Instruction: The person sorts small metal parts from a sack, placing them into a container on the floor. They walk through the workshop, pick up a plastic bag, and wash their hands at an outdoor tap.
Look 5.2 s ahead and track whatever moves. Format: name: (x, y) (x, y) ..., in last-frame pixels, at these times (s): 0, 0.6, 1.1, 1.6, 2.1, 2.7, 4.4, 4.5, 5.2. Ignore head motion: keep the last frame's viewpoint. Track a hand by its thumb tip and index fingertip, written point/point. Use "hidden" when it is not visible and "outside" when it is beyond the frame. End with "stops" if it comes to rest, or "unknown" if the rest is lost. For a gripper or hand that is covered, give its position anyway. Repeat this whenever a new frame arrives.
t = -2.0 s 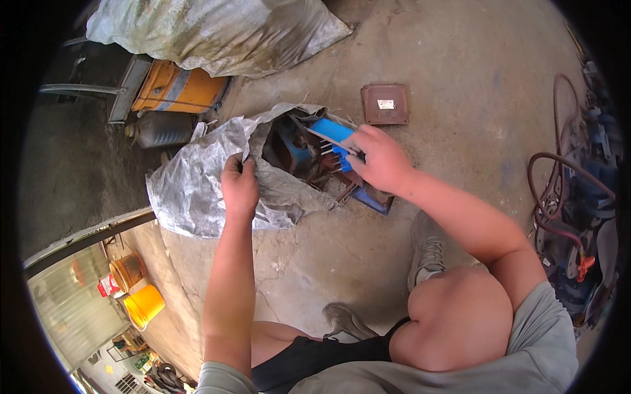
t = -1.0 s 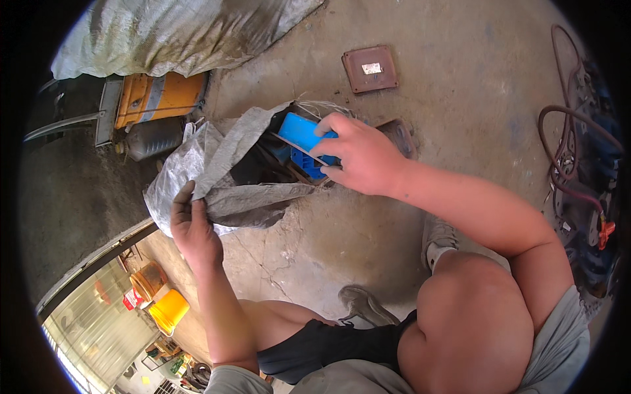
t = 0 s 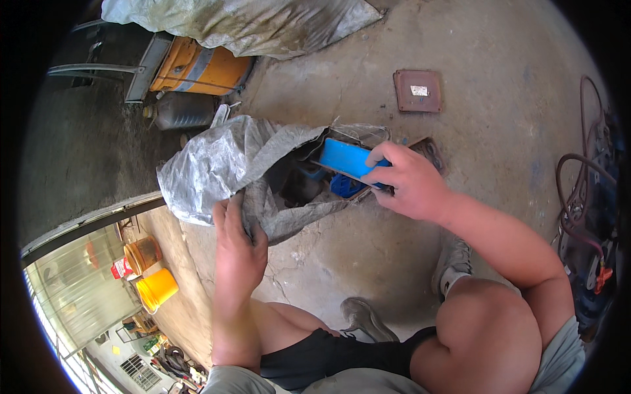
silver woven sack: (227, 172) (268, 165) stops
small motor with blue terminal housing: (343, 166) (381, 201) stops
rusty square junction box: (427, 156) (427, 156) (415, 160) (418, 168) (436, 195) (438, 225) (428, 208) stops
gray cable gland nut: hidden hidden hidden (416, 154) (430, 187) (484, 246) (473, 210) stops
left hand: (252, 227)/(241, 194) (339, 223)/(341, 176) (356, 212)/(355, 178) (412, 205)/(404, 187) (425, 206)/(426, 176) (458, 267)/(457, 238) (447, 244)/(445, 203) (447, 245)/(446, 203) (434, 245)/(445, 203)
right hand: (382, 191)/(372, 182) (387, 234)/(376, 228) (434, 167)/(438, 177) (434, 189)/(442, 187) (451, 222)/(465, 217) (478, 265)/(500, 228) (463, 210)/(471, 205) stops

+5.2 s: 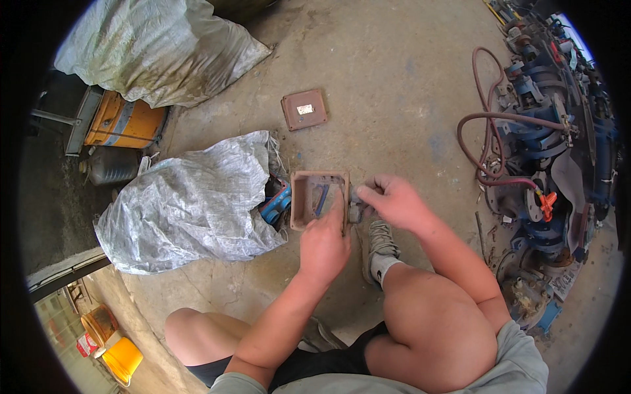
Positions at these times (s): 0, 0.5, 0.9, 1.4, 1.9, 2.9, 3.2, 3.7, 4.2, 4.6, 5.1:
rusty square junction box: (319, 199) (320, 199) (320, 198) (319, 195) (323, 196) hidden hidden (408, 92) hidden hidden hidden
gray cable gland nut: (366, 192) (366, 191) (366, 191) (369, 187) (373, 188) (347, 180) (398, 144) (551, 41) hidden hidden hidden
left hand: (342, 232)/(336, 191) (346, 228)/(338, 190) (344, 229)/(338, 191) (341, 227)/(337, 188) (350, 221)/(337, 184) (350, 176)/(362, 170) (311, 169)/(323, 180) (435, 178)/(415, 156) unknown
right hand: (360, 193)/(365, 184) (365, 191)/(367, 184) (359, 201)/(363, 189) (359, 195)/(363, 183) (376, 188)/(372, 170) (361, 188)/(351, 170) (307, 175)/(284, 160) (407, 112)/(346, 120) unknown

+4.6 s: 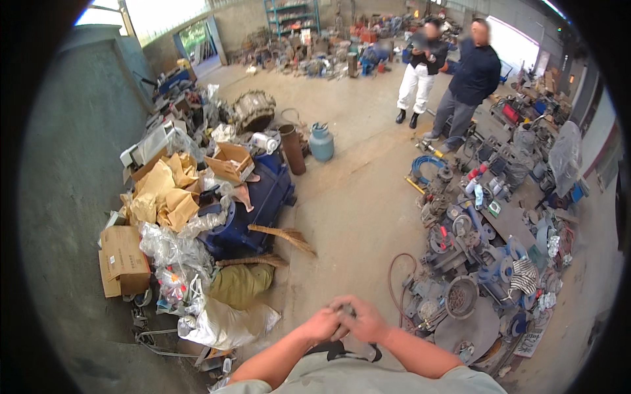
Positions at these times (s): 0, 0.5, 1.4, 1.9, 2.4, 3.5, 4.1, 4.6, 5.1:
gray cable gland nut: (344, 311) (348, 150) (369, 95) (361, 84) (346, 61) (328, 46) (342, 35) (368, 34) (387, 34)
left hand: (346, 312)/(351, 319) (350, 149)/(362, 161) (375, 103)/(378, 102) (363, 88)/(364, 88) (348, 65)/(347, 64) (327, 46)/(329, 49) (341, 34)/(343, 37) (369, 34)/(370, 35) (387, 34)/(387, 36)
right hand: (338, 313)/(334, 302) (381, 189)/(383, 178) (370, 89)/(366, 86) (361, 79)/(361, 77) (346, 57)/(345, 58) (329, 45)/(327, 45) (341, 33)/(342, 33) (370, 32)/(370, 33) (386, 32)/(388, 33)

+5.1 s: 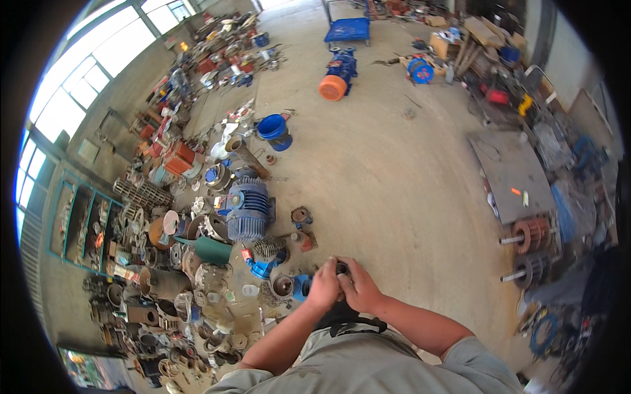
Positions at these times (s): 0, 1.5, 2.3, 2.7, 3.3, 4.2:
gray cable gland nut: (341, 268) (296, 67) (273, 46) (273, 44) (286, 39) (327, 37)
small dark sealing ring: hidden hidden (274, 46) (279, 43) (307, 55) (309, 49)
left hand: (331, 258)/(345, 273) (297, 68)/(300, 70) (274, 49)/(274, 46) (275, 44)/(274, 42) (287, 41)/(290, 39) (323, 38)/(327, 39)
right hand: (341, 274)/(338, 258) (298, 65)/(293, 64) (274, 44)/(273, 46) (280, 41)/(279, 44) (306, 53)/(310, 57) (309, 47)/(310, 50)

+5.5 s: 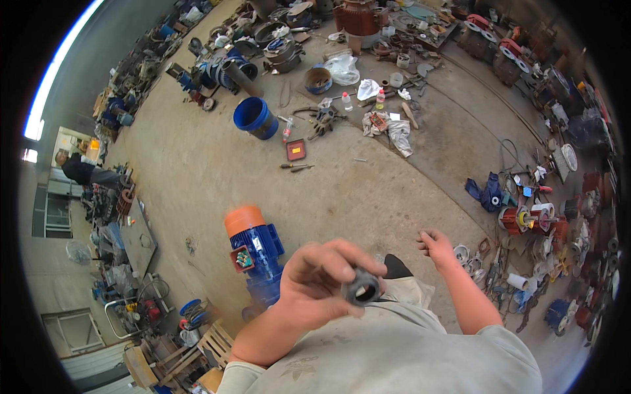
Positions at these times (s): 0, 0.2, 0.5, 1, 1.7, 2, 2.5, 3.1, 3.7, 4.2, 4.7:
gray cable gland nut: (362, 289) (356, 251) (306, 248) (269, 197) (217, 177) (200, 172) (179, 165) (163, 160) (155, 199) (146, 180) hidden
small dark sealing ring: (422, 239) (422, 242) (403, 224) (372, 193) (329, 154) (289, 94) (264, 86) hidden hidden hidden hidden
left hand: (359, 310)/(341, 271) (354, 258)/(355, 239) (298, 237)/(312, 245) (259, 199)/(266, 194) (219, 182)/(221, 176) (207, 212)/(207, 212) (193, 192)/(196, 191) (165, 160)/(164, 159) (154, 196)/(155, 201) (146, 173)/(148, 179) (135, 143)/(137, 146)
right hand: (421, 234)/(417, 234) (419, 238)/(417, 237) (337, 251)/(335, 229) (269, 208)/(271, 194) (318, 153)/(327, 150) (281, 96)/(288, 96) (256, 88)/(265, 86) (251, 119)/(258, 122) (200, 88)/(205, 89) (188, 93)/(194, 94) (182, 100)/(186, 100)

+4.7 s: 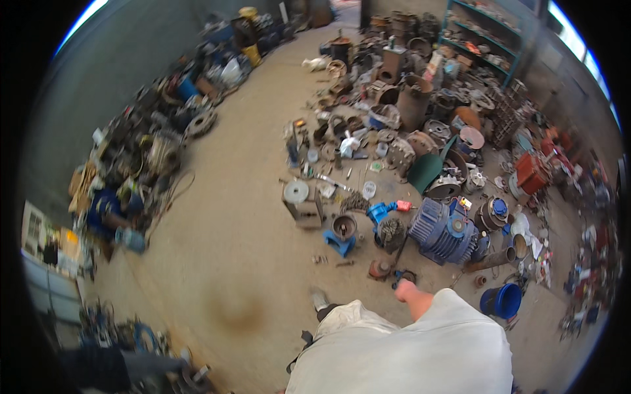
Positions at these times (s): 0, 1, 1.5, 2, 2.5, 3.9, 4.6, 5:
left hand: (282, 377)/(280, 378) (213, 273)/(212, 271) (207, 266)/(206, 266) (217, 346)/(219, 350) (209, 336)/(211, 337) (123, 319)/(126, 322) (106, 308)/(109, 311) (88, 311)/(89, 313)
right hand: (398, 292)/(400, 290) (364, 343)/(368, 347) (376, 299)/(369, 306) (359, 248)/(357, 257) (273, 215)/(278, 220) (135, 236)/(139, 234) (79, 261)/(80, 260) (92, 252)/(94, 250)

